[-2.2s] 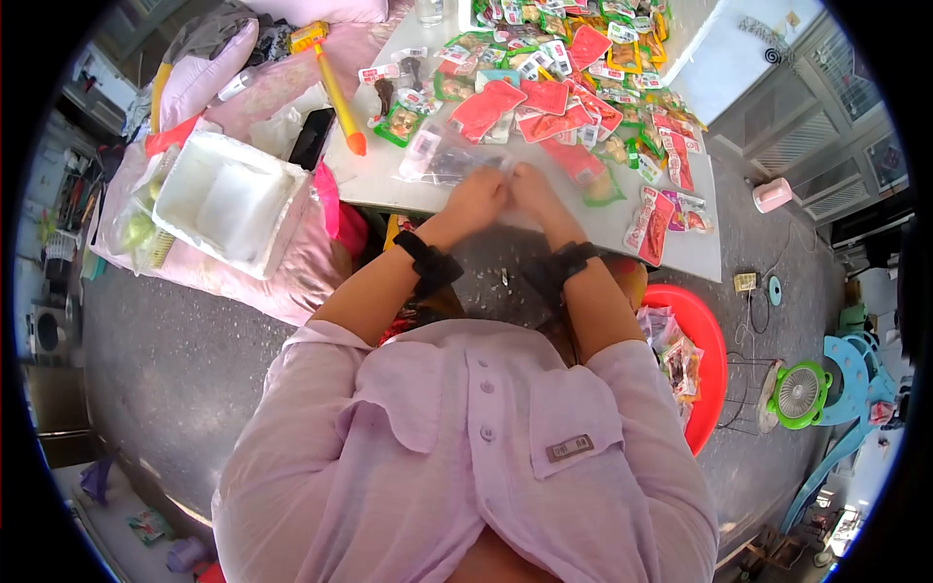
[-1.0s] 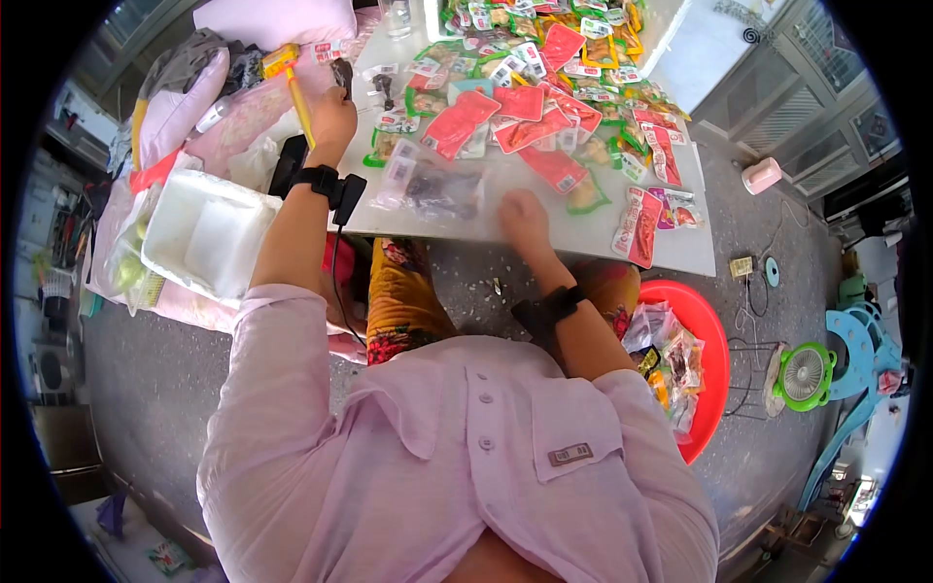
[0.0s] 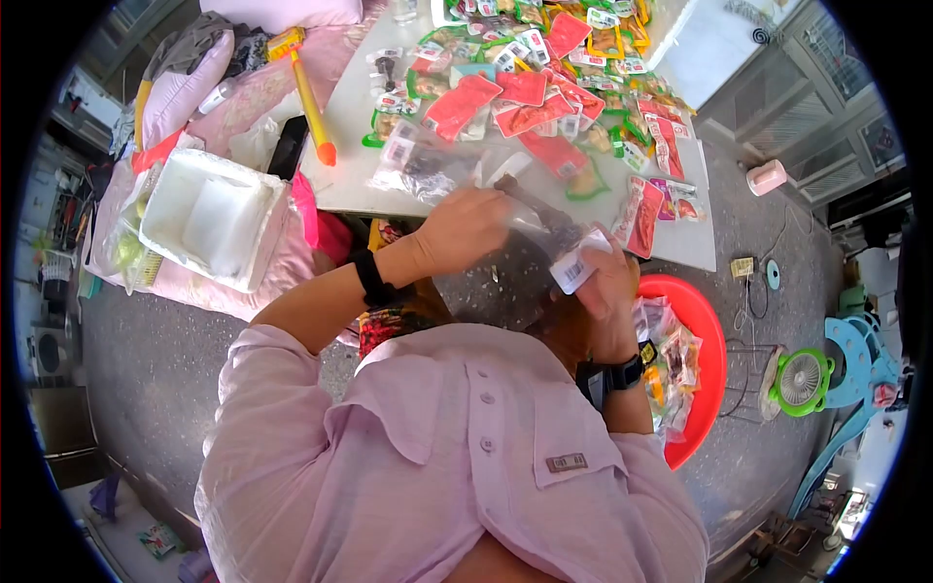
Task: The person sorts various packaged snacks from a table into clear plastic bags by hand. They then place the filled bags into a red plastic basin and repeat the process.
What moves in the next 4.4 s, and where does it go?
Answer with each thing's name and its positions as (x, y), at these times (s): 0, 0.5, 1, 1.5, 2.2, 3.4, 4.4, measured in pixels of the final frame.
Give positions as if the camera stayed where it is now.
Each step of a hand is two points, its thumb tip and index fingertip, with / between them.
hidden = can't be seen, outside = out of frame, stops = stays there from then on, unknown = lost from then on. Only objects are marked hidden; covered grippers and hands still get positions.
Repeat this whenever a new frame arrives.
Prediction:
clear plastic bag of dark snacks: (430, 168) (432, 164) (431, 164) (430, 166) (444, 171) (445, 178) (592, 313)
dark snack in clear packet: (547, 226) (562, 219) (551, 214) (534, 211) (477, 190) (453, 181) (624, 338)
left hand: (491, 240)/(503, 229) (480, 213)/(475, 184) (472, 193)/(471, 186) (468, 182)/(467, 180) (479, 204)/(481, 197) (462, 238)/(477, 212) (519, 243)/(533, 235)
right hand: (584, 249)/(590, 221) (590, 245)/(599, 219) (575, 237)/(583, 212) (561, 229)/(567, 202) (505, 193)/(501, 172) (518, 204)/(514, 202) (620, 315)/(623, 310)

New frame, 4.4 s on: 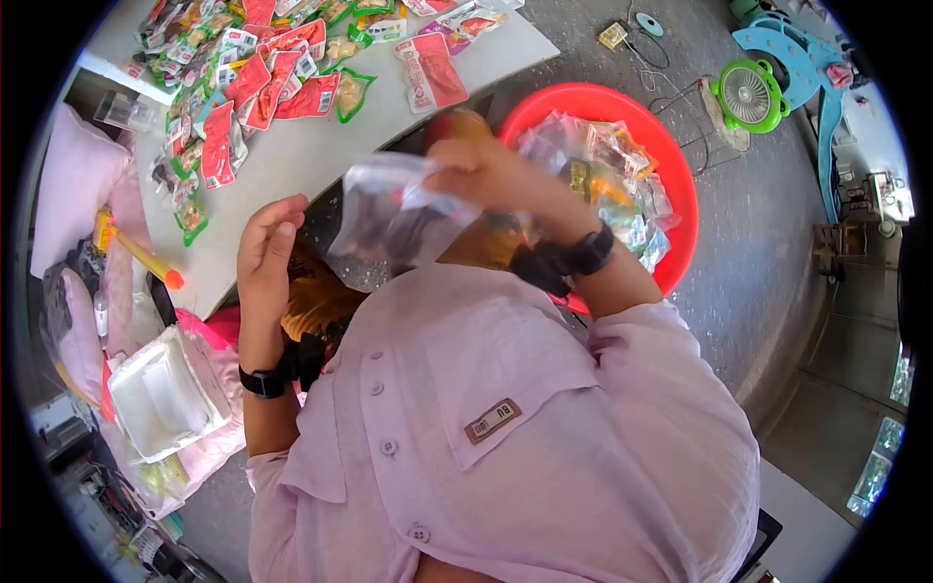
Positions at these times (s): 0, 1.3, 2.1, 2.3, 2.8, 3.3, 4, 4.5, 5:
clear plastic bag of dark snacks: (404, 211) (547, 177) hidden hidden hidden hidden hidden hidden hidden
clear plastic bag: hidden hidden hidden (159, 386) (186, 271) (241, 219) (239, 209) stops
red snack packet: (432, 71) (432, 71) (432, 71) (432, 71) (432, 71) (432, 71) (432, 71) (429, 69) (404, 75)
left hand: (285, 224)/(293, 202) (298, 277)/(298, 270) (175, 392)/(177, 395) (160, 395)/(165, 401) (221, 270)/(217, 286) (290, 209)/(281, 219) (269, 210)/(265, 214) (286, 198)/(284, 202) (288, 198)/(285, 203)
right hand: (433, 186)/(439, 176) (561, 211)/(559, 212) (447, 148)/(441, 138) (451, 146)/(445, 136) (347, 185)/(346, 172) (281, 204)/(286, 205) (292, 171)/(294, 172) (416, 53)/(430, 38) (391, 128)/(406, 86)

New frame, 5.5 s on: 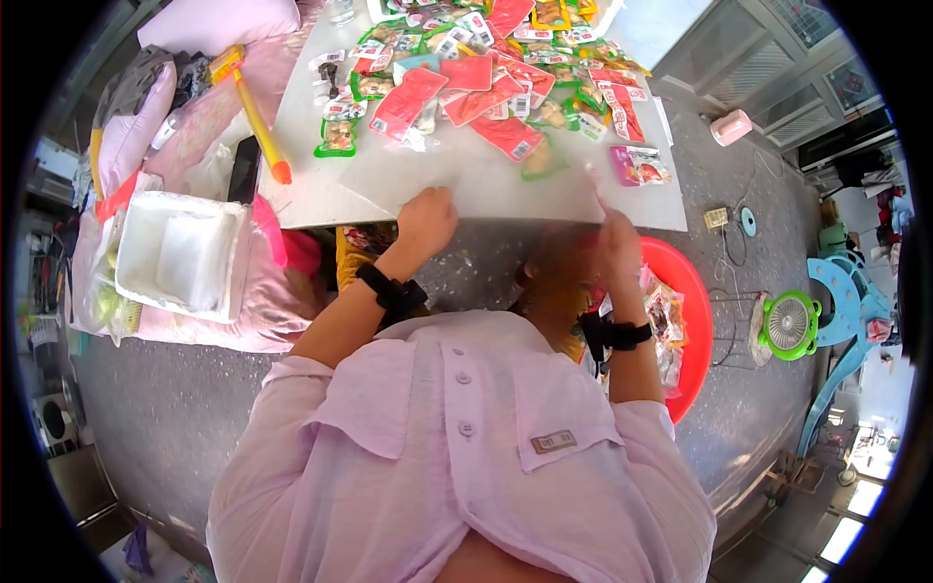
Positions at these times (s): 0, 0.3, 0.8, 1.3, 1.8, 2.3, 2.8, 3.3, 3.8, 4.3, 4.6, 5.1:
clear plastic bag: (402, 175) (405, 177) (409, 180) (415, 178) (429, 189) (431, 191) (426, 185) (422, 187) (423, 186) (418, 190) (409, 190) (414, 197)
red snack packet: (598, 197) (549, 212) (504, 213) (450, 189) (427, 174) (422, 173) (416, 171) (416, 171) (425, 174) stops
red snack packet: (407, 102) (407, 102) (407, 102) (407, 102) (407, 102) (408, 87) (471, 179) (541, 207) (530, 206) (490, 206) (445, 202) (404, 202)
left hand: (448, 205)/(444, 204) (453, 204)/(448, 202) (463, 205)/(457, 203) (468, 213)/(468, 206) (438, 164)/(431, 149) (396, 106)/(390, 101) (438, 199)/(456, 175) (476, 228)/(462, 217) (467, 210)/(457, 209) (468, 206)/(462, 205) (466, 211)/(461, 210) (461, 224)/(462, 204)
right hand: (603, 222)/(607, 214) (596, 215)/(587, 210) (538, 199)/(528, 199) (492, 197)/(485, 202) (492, 185)/(491, 181) (492, 189)/(492, 182) (517, 184)/(499, 183) (562, 215)/(559, 198) (552, 215)/(546, 199) (503, 205)/(494, 191) (477, 201)/(465, 198) (463, 211)/(452, 213)

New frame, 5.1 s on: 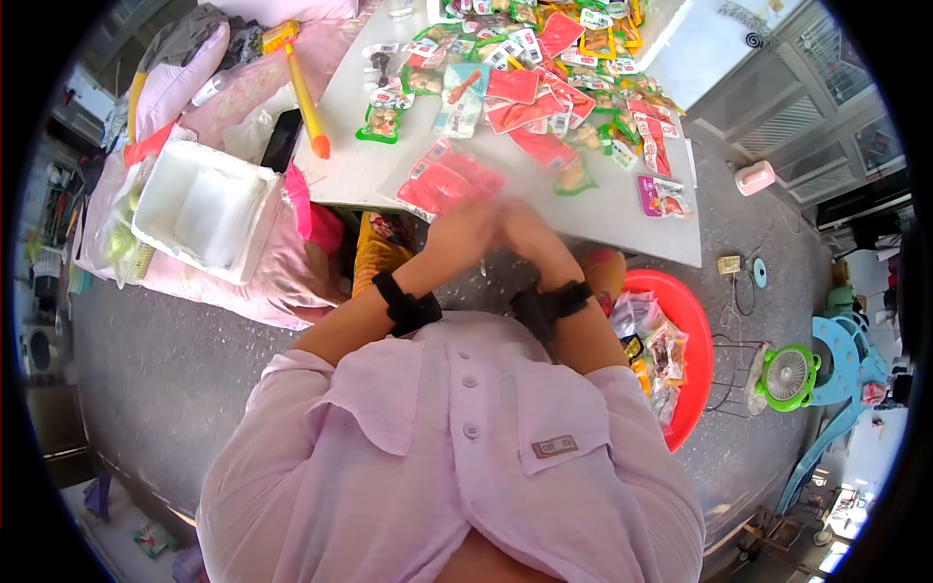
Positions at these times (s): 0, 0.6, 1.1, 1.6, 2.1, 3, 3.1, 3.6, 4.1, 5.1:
clear plastic bag: (449, 189) (451, 188) (448, 187) (447, 188) (445, 187) (452, 187) (454, 187) (485, 172) (516, 289) (642, 335)
red snack packet: (542, 147) (539, 145) (556, 158) (537, 225) (488, 201) (443, 172) (444, 171) hidden hidden hidden
left hand: (491, 221)/(495, 203) (485, 221)/(483, 216) (482, 217)/(484, 205) (484, 216)/(484, 209) (491, 225)/(486, 219) (490, 244)/(494, 225) (486, 247)/(495, 226) (451, 188)/(462, 176) (480, 248)/(493, 245) (415, 265)/(417, 259)
right hand: (494, 211)/(483, 211) (546, 167)/(567, 147) (589, 166)/(594, 157) (579, 228)/(580, 216) (532, 205)/(532, 196) (510, 204)/(508, 195) (516, 206)/(515, 195) (528, 206)/(548, 173) (553, 297)/(560, 290) (642, 365)/(641, 365)

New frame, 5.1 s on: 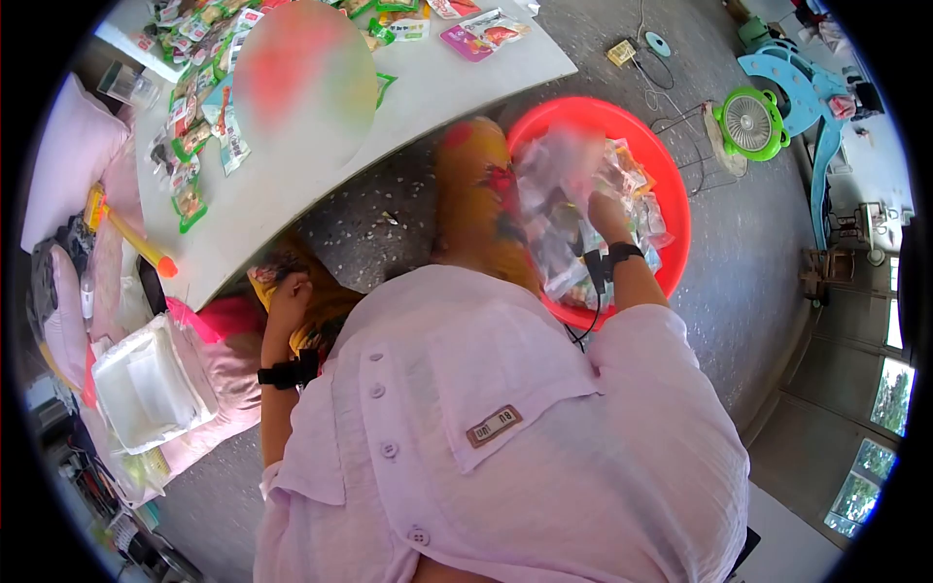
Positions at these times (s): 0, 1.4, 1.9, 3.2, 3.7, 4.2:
clear plastic bag: hidden (151, 389) (142, 395) (250, 210) (223, 188) (237, 208)
left hand: (306, 285)/(306, 278) (166, 384)/(167, 387) (146, 388)/(148, 386) (250, 205)/(254, 205) (248, 202)/(236, 186) (291, 196)/(288, 191)

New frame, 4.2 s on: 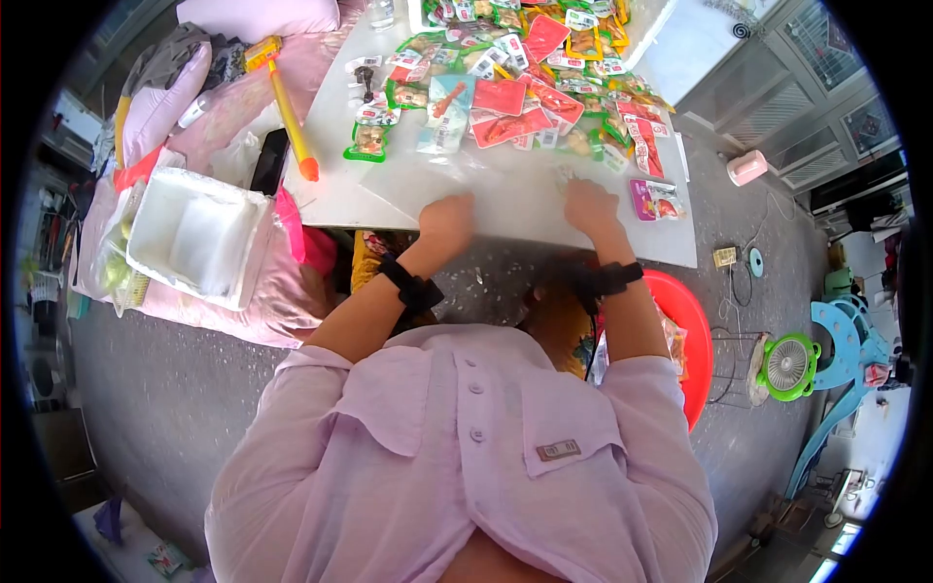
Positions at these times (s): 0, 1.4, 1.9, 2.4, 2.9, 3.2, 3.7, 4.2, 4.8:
clear plastic bag: (420, 187) (442, 195) (440, 199) (448, 200) (448, 205) (454, 204) (454, 201) (452, 202) (445, 202)
green snack packet: (570, 179) (534, 206) (504, 208) (470, 191) (460, 190) (462, 190) stops
green snack packet: (370, 136) (370, 136) (370, 136) (370, 136) (371, 131) (379, 133) (493, 206) (566, 226) (526, 224)
left hand: (466, 216)/(464, 210) (496, 221)/(492, 213) (494, 225)/(498, 207) (498, 232)/(501, 216) (384, 148)/(367, 128) (381, 149)/(364, 133) (462, 238)/(472, 203) (497, 242)/(487, 221) (492, 226)/(487, 224)
right hand: (575, 202)/(575, 193) (550, 210)/(548, 201) (534, 219)/(529, 217) (499, 214)/(494, 219) (514, 212)/(512, 210) (516, 217)/(514, 212) (533, 221)/(522, 207) (583, 235)/(580, 224) (532, 230)/(527, 217)

